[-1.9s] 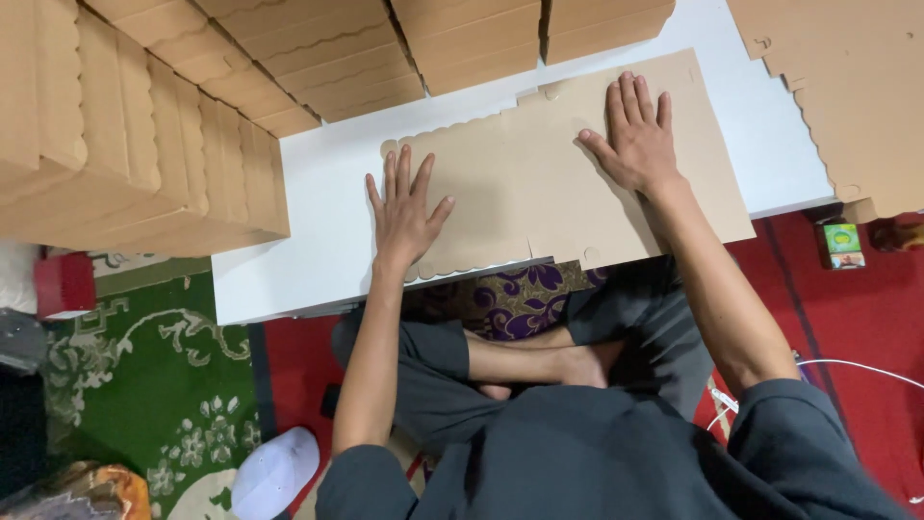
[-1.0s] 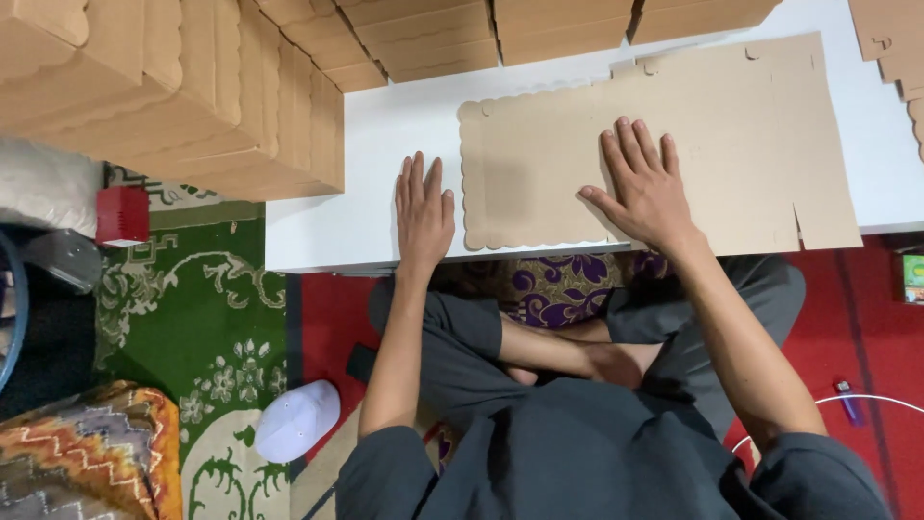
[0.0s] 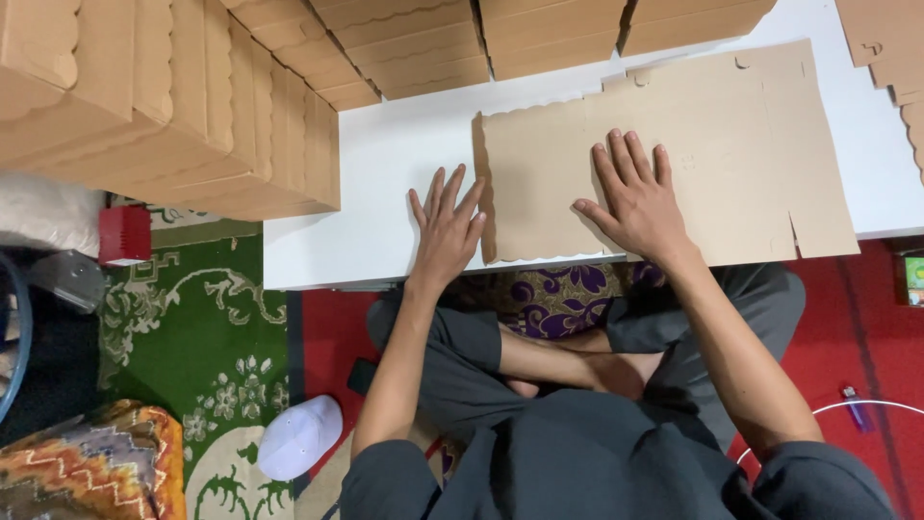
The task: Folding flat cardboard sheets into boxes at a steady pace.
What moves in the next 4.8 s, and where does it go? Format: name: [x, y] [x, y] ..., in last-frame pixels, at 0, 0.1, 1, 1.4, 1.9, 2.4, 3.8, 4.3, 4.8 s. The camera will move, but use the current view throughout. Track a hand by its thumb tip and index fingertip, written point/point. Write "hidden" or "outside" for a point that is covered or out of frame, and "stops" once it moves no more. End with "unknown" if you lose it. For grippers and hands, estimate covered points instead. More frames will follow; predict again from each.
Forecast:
left hand: [483, 213]/[485, 182] [488, 211]/[491, 184] [491, 198]/[479, 141] [495, 193]/[472, 134] [470, 174]/[478, 136] [467, 153]/[482, 137] [468, 146]/[478, 135] [475, 132]/[479, 124] [473, 138]/[475, 124]
right hand: [573, 202]/[595, 151] [573, 201]/[594, 150] [476, 188]/[479, 141] [466, 174]/[466, 119] [476, 247]/[474, 189] [488, 291]/[482, 235] [473, 274]/[482, 214] [464, 184]/[474, 136] [462, 287]/[473, 224]

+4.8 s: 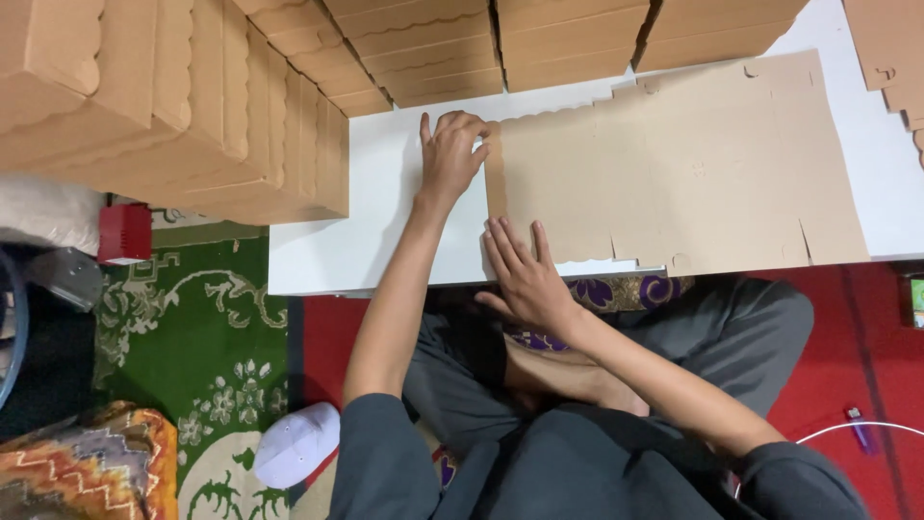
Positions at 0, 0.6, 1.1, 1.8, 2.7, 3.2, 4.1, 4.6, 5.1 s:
left hand: [485, 149]/[487, 135] [520, 248]/[506, 218] [519, 172]/[502, 136] [528, 244]/[509, 214] [509, 125]/[508, 114] [510, 123]/[506, 114] [500, 107]/[500, 102] [490, 114]/[494, 102] [490, 113]/[496, 102]
right hand: [471, 298]/[483, 236] [476, 308]/[478, 260] [481, 309]/[483, 248] [481, 305]/[485, 258] [469, 264]/[482, 209] [457, 222]/[472, 164] [455, 201]/[472, 148] [465, 293]/[480, 225] [457, 244]/[478, 182]

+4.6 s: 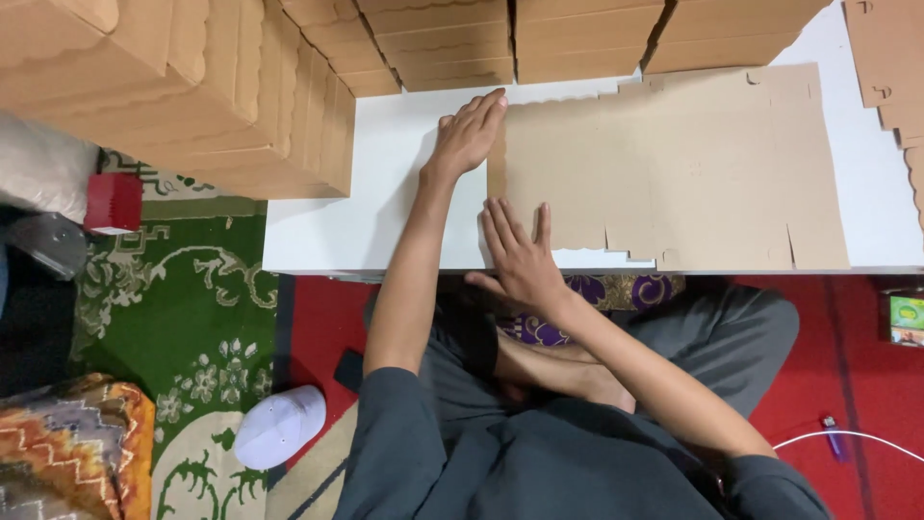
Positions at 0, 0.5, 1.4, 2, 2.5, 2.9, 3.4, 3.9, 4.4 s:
flat die-cut cardboard sheet: [667, 175] [666, 174] [655, 174] [648, 171] [645, 175] [646, 173] [643, 188] [639, 181] [629, 170]
left hand: [500, 101]/[503, 90] [500, 99]/[505, 90] [486, 138]/[494, 116] [472, 128]/[487, 113] [468, 135]/[484, 117] [468, 131]/[485, 118] [474, 138]/[484, 119] [470, 132]/[479, 120] [457, 126]/[468, 115]
right hand: [463, 276]/[483, 210] [458, 228]/[483, 169] [470, 291]/[474, 224] [472, 200]/[474, 140] [492, 308]/[468, 244] [478, 220]/[471, 166] [469, 240]/[467, 178] [469, 282]/[462, 225] [456, 213]/[453, 160]

